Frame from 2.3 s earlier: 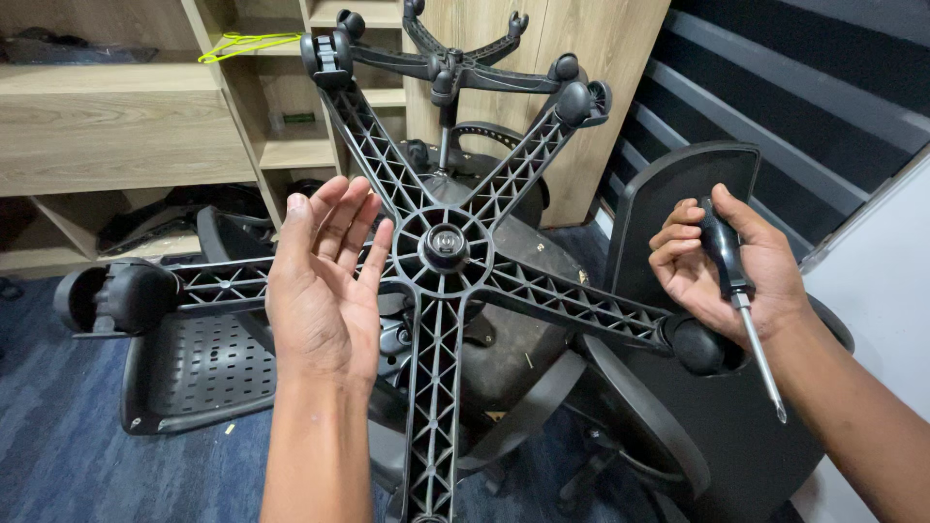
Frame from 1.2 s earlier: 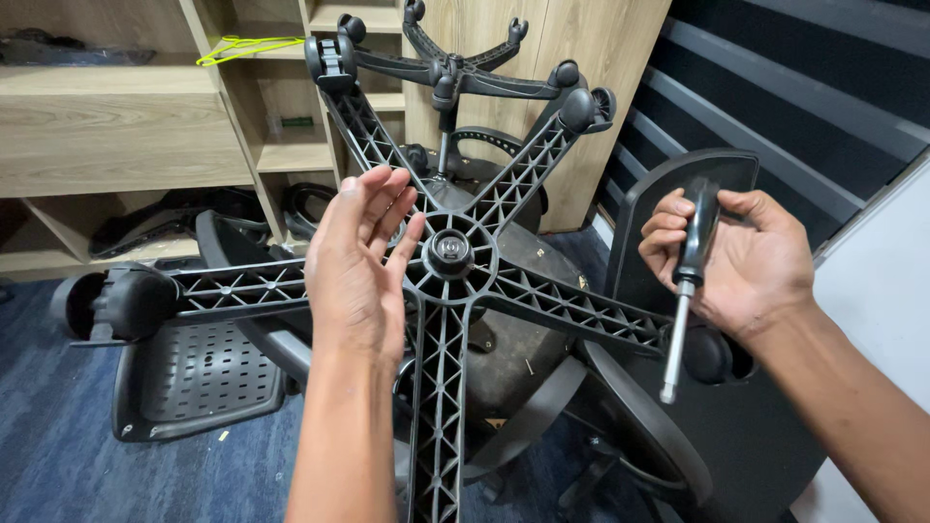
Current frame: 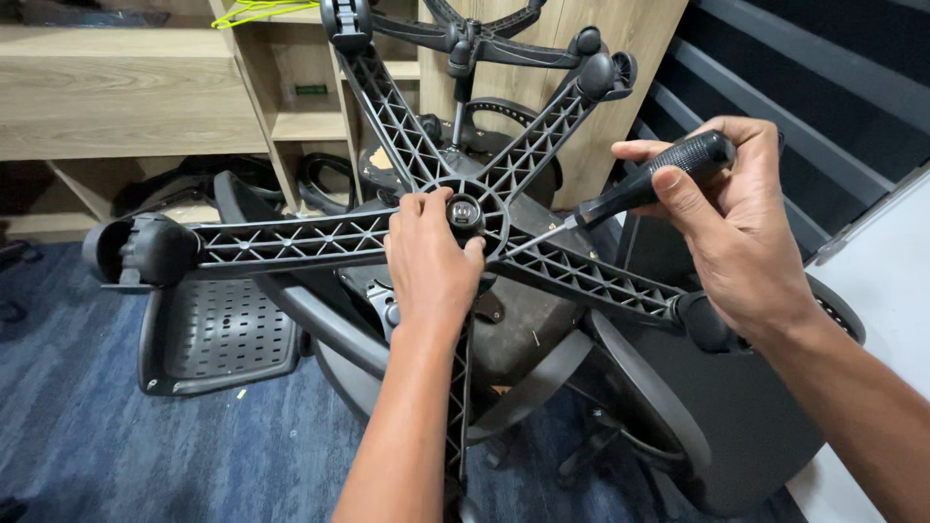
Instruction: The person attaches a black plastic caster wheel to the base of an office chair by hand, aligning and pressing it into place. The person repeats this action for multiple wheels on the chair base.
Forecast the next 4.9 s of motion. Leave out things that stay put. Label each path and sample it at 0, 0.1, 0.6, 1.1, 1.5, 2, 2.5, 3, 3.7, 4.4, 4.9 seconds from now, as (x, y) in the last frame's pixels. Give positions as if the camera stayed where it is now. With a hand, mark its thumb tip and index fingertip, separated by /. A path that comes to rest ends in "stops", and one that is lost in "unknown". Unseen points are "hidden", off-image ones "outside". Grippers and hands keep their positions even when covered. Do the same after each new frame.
black-handled screwdriver: (618, 199) (614, 200) (582, 192) (548, 211) (533, 186) (523, 172) (517, 163) (511, 173) (509, 175) (504, 169) (518, 157)
left hand: (478, 243)/(444, 191) (472, 239)/(445, 193) (464, 239)/(442, 190) (463, 228)/(440, 184) (511, 240)/(504, 181) (506, 222)/(496, 174) (505, 215)/(504, 186) (511, 219)/(495, 184) (510, 215)/(520, 181) (511, 208)/(503, 180) (527, 199)/(505, 167)
right hand: (666, 169)/(690, 138) (657, 177)/(676, 138) (596, 185)/(610, 150) (546, 223)/(548, 188) (528, 201)/(545, 172) (512, 195)/(529, 137) (509, 190)/(497, 140) (512, 173)/(504, 137) (518, 185)/(501, 133) (507, 179)/(496, 141) (516, 170)/(508, 134)

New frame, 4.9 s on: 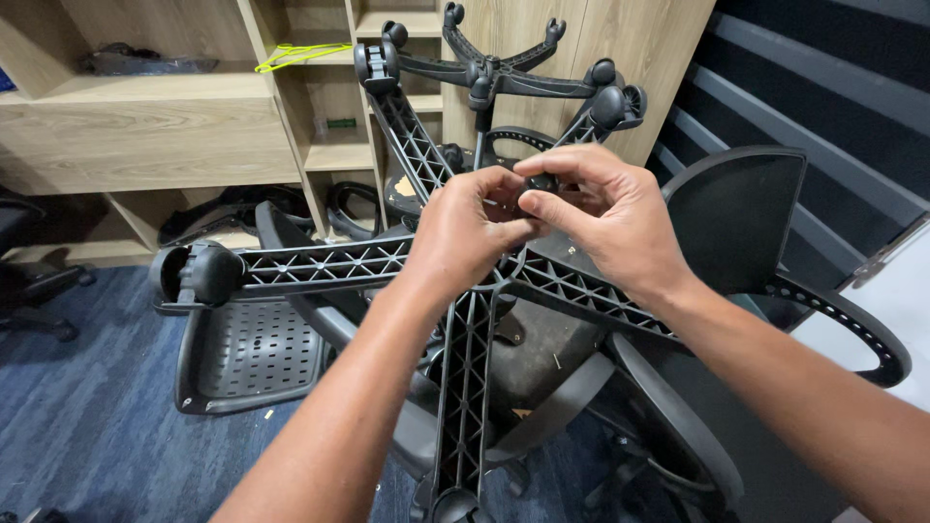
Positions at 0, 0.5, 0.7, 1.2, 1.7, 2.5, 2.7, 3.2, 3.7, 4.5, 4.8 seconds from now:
black-handled screwdriver: (535, 189) (535, 192) (525, 201) (533, 203) (537, 209) (524, 190) (536, 197) (538, 201) stops
left hand: (544, 227)/(524, 198) (527, 240)/(520, 211) (533, 237)/(520, 203) (525, 239)/(524, 214) (534, 253)/(528, 195) (534, 231)/(522, 214) (549, 234)/(532, 207) (534, 236)/(537, 206) (536, 245)/(538, 207) (541, 246)/(544, 218) (536, 248)/(540, 225)
right hand: (534, 201)/(525, 169) (533, 202)/(520, 171) (531, 189)/(513, 157) (535, 194)/(516, 157) (526, 208)/(506, 183) (554, 181)/(553, 160) (550, 188)/(543, 161) (558, 198)/(542, 165) (554, 208)/(535, 173) stops

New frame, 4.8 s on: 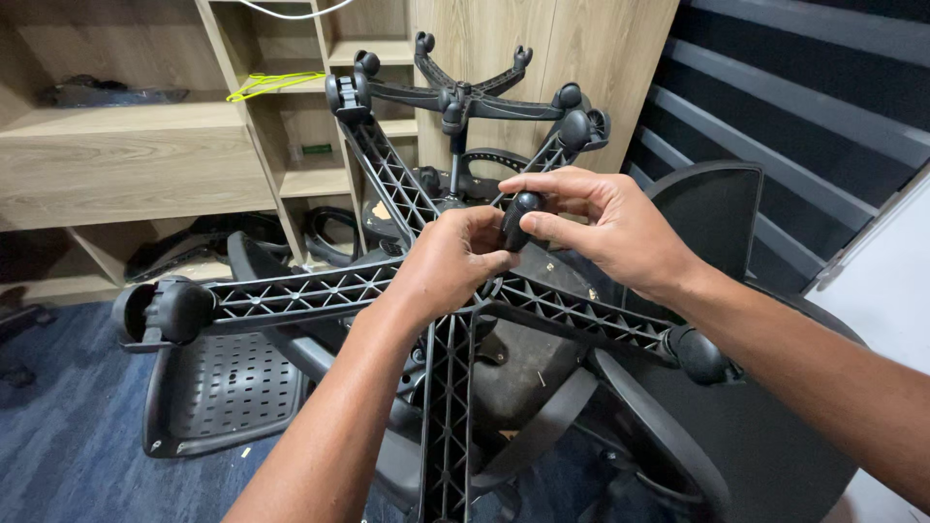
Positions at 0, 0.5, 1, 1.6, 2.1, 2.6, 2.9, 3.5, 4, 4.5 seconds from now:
right hand: (527, 226)/(505, 192) (525, 227)/(504, 192) (523, 224)/(504, 187) (514, 226)/(494, 197) (518, 213)/(505, 181) (523, 210)/(496, 171) (517, 205)/(509, 183) (527, 201)/(512, 178) (516, 208)/(499, 182) (516, 213)/(498, 186)

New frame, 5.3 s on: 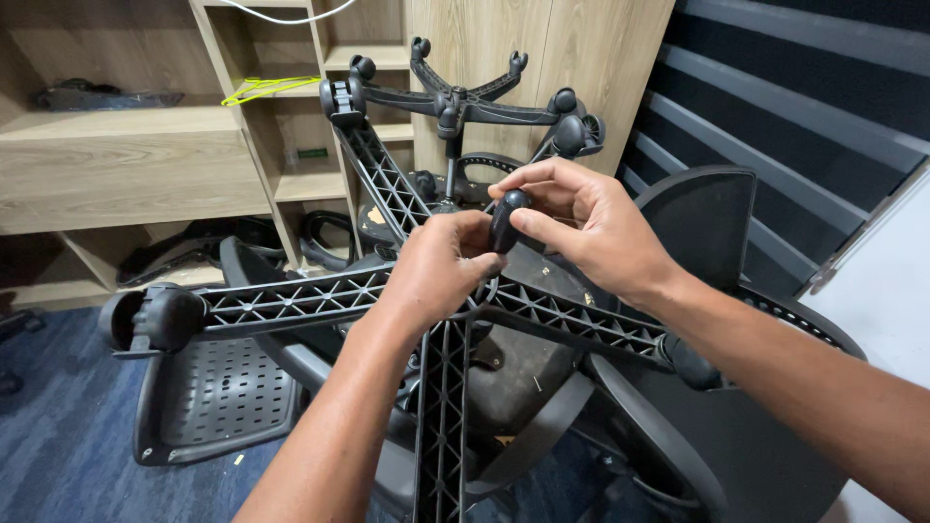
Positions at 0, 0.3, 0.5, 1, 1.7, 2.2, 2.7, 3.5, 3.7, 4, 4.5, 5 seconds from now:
black-handled screwdriver: (504, 225) (510, 231) (518, 234) (523, 239) (525, 234) (526, 227) (518, 225) (511, 225) (511, 221) (509, 218) (497, 226) (510, 216)
left hand: (500, 263)/(502, 234) (508, 271)/(493, 243) (512, 268)/(515, 236) (515, 277)/(529, 249) (511, 270)/(518, 242) (510, 267)/(514, 246) (505, 266)/(511, 241) (514, 265)/(509, 244) (514, 261)/(498, 244) (507, 254)/(513, 229) (502, 264)/(503, 242) (511, 254)/(504, 223)
right hand: (515, 217)/(499, 189) (521, 226)/(506, 192) (532, 228)/(518, 194) (533, 239)/(517, 197) (535, 237)/(522, 199) (535, 221)/(533, 192) (535, 218)/(535, 186) (525, 227)/(501, 192) (512, 214)/(502, 185) (520, 206)/(501, 171) (514, 220)/(488, 183) (524, 199)/(508, 167)

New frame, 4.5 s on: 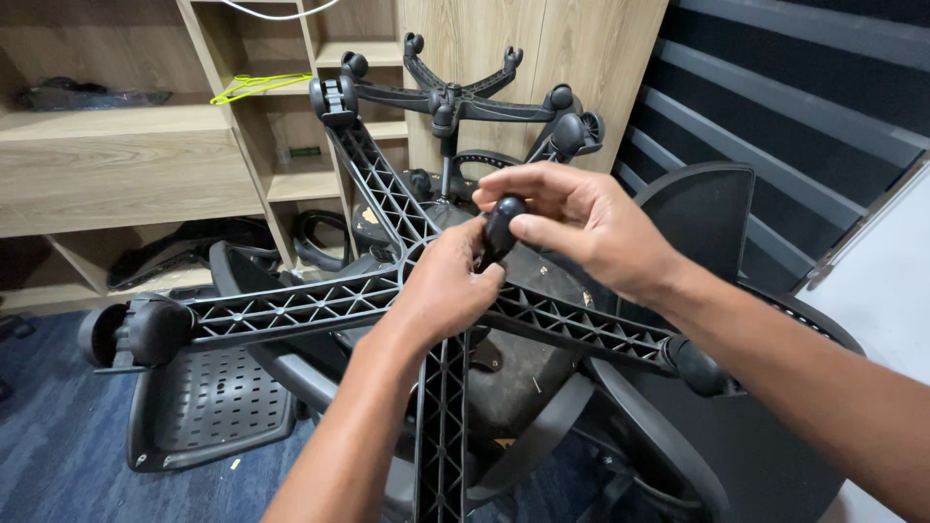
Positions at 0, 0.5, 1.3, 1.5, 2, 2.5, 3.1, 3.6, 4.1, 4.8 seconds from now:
black-handled screwdriver: (498, 232) (512, 222) (506, 228) (509, 239) (517, 233) (526, 229) (538, 237) stops
left hand: (504, 270)/(505, 247) (513, 260)/(506, 228) (510, 261)/(508, 240) (514, 269)/(500, 250) (520, 272)/(498, 243) (530, 270)/(513, 246) (525, 271)/(520, 241) (522, 275)/(525, 238) (530, 268)/(536, 221) (524, 269)/(510, 241)
right hand: (517, 228)/(490, 188) (528, 205)/(510, 172) (518, 222)/(495, 190) (513, 226)/(495, 199) (522, 233)/(503, 211) (542, 231)/(525, 196) (553, 225)/(538, 204) stops

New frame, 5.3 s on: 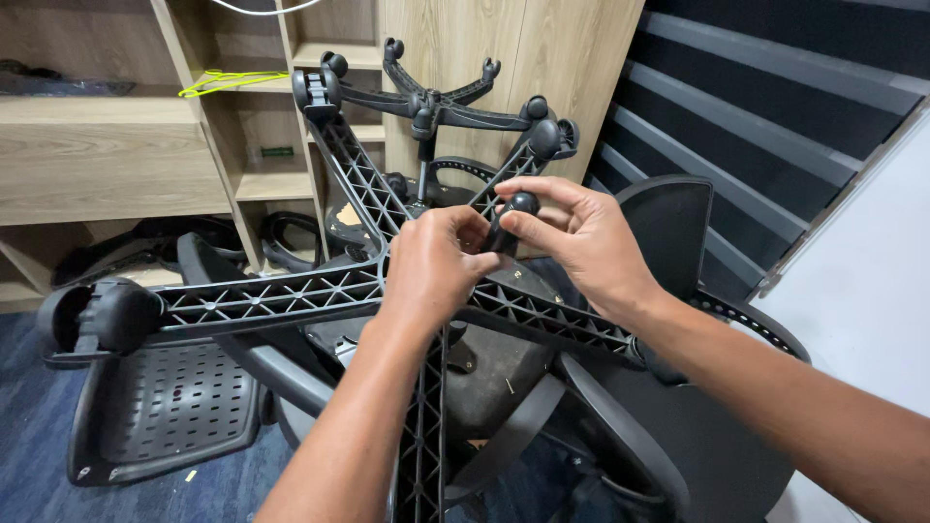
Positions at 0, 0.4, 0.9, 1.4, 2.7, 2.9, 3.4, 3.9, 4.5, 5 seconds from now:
black-handled screwdriver: (506, 227) (496, 214) (485, 214) (496, 216) (484, 215) (486, 214) (476, 216) (493, 220) (493, 228) (490, 237)
left hand: (499, 265)/(482, 236) (491, 248)/(479, 218) (493, 253)/(472, 234) (493, 252)/(469, 227) (495, 249)/(480, 223) (503, 247)/(473, 229) (492, 253)/(467, 236) (495, 255)/(466, 234) (494, 255)/(481, 220) (481, 274)/(469, 250)
right hand: (512, 220)/(498, 191) (507, 205)/(493, 175) (494, 213)/(479, 182) (497, 202)/(485, 181) (503, 205)/(482, 173) (492, 203)/(480, 181) (491, 215)/(478, 180) (493, 200)/(482, 184) (503, 207)/(493, 183) (498, 214)/(483, 198)

